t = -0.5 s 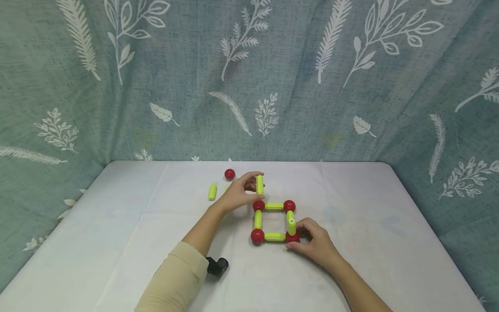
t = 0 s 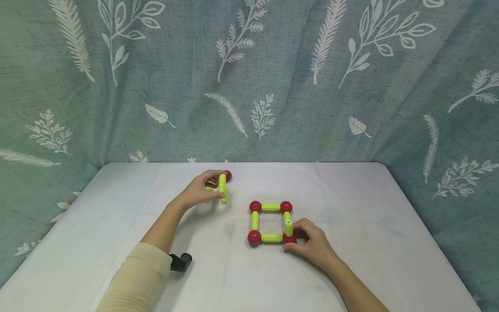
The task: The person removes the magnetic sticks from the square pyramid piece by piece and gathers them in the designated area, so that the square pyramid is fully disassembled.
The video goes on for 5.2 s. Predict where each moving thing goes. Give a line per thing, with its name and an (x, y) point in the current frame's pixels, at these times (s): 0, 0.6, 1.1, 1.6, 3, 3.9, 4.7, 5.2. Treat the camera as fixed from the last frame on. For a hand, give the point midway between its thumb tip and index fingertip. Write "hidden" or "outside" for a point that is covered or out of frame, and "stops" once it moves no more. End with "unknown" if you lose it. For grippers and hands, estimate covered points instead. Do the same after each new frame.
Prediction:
lime green magnetic stick: (222, 183) (191, 190) (191, 193) stops
left hand: (217, 184) (186, 190) (186, 192) (189, 192) (219, 197) (269, 216) (278, 231) (277, 229)

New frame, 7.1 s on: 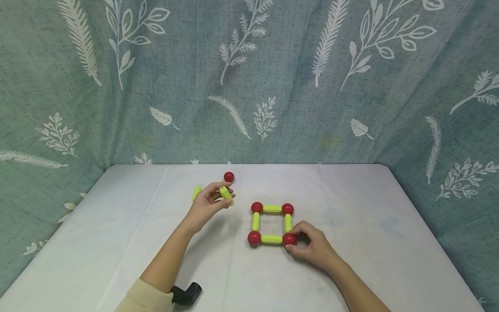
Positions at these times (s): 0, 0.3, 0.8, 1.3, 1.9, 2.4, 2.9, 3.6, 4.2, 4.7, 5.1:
lime green magnetic stick: (227, 195) (222, 200) (211, 200) (190, 198) (184, 196) (182, 193) stops
left hand: (223, 192) (215, 194) (206, 200) (185, 198) (179, 195) (177, 191) (172, 194) (192, 216) (215, 229) (244, 239) (254, 239)

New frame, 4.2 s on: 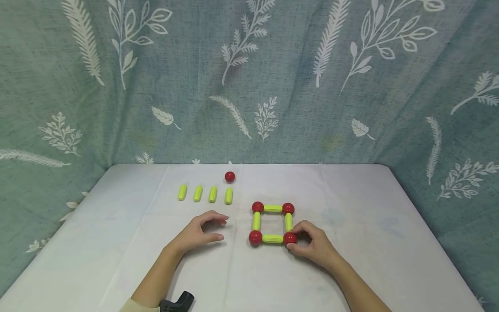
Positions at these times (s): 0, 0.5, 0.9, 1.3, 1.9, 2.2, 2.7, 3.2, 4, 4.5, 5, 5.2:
red magnetic ball: (256, 237) (256, 237) (256, 237) (256, 237) (247, 233) (245, 222) (231, 202) (217, 183) (215, 175) stops
left hand: (216, 228) (245, 238) (255, 239) (254, 240) (248, 235) (244, 222) (229, 201) (212, 181) (209, 173) (208, 172) (208, 174) (211, 178)

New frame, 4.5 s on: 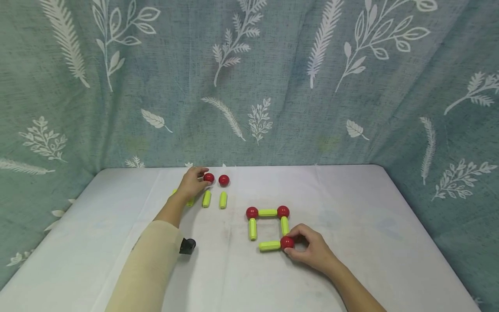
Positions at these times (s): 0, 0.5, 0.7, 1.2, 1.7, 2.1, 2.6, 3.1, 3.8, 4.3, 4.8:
lime green magnetic stick: (270, 246) (270, 246) (270, 246) (270, 246) (270, 246) (270, 246) (270, 246) (263, 242) (240, 232) (230, 226) (222, 226)
left hand: (201, 176) (201, 178) (205, 182) (224, 202) (246, 223) (267, 241) (270, 247) (264, 243) (236, 230) (225, 223) (217, 220)

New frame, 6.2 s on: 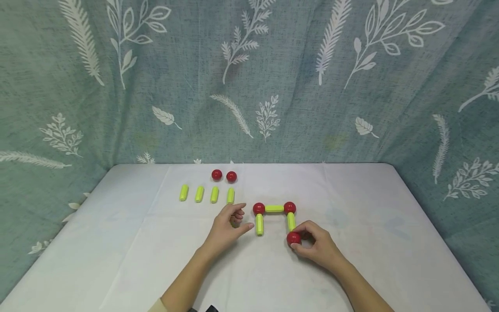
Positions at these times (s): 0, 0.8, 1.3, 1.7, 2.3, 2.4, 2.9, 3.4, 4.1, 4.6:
lime green magnetic stick: (260, 224) (260, 224) (258, 225) (258, 225) (259, 221) (260, 218) (251, 225) (229, 220) (208, 220) (210, 220)
left hand: (240, 214) (250, 210) (250, 215) (250, 217) (255, 209) (255, 210) (247, 225) (225, 221) (204, 221) (204, 220)

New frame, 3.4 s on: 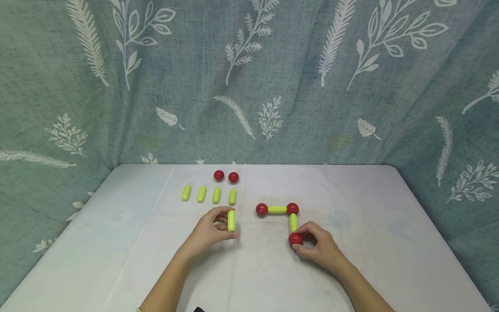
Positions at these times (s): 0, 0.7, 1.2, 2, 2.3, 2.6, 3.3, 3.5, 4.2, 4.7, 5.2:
lime green magnetic stick: (232, 220) (211, 220) stops
red magnetic ball: (262, 210) (262, 210) (262, 210) (262, 210) (262, 210) (262, 210) (262, 209) (263, 210) (261, 205) (243, 190) (214, 183)
left hand: (227, 222) (206, 221) (207, 220) (212, 212) (229, 207) (249, 203) (259, 207) (260, 209) (258, 200) (238, 188) (209, 180)

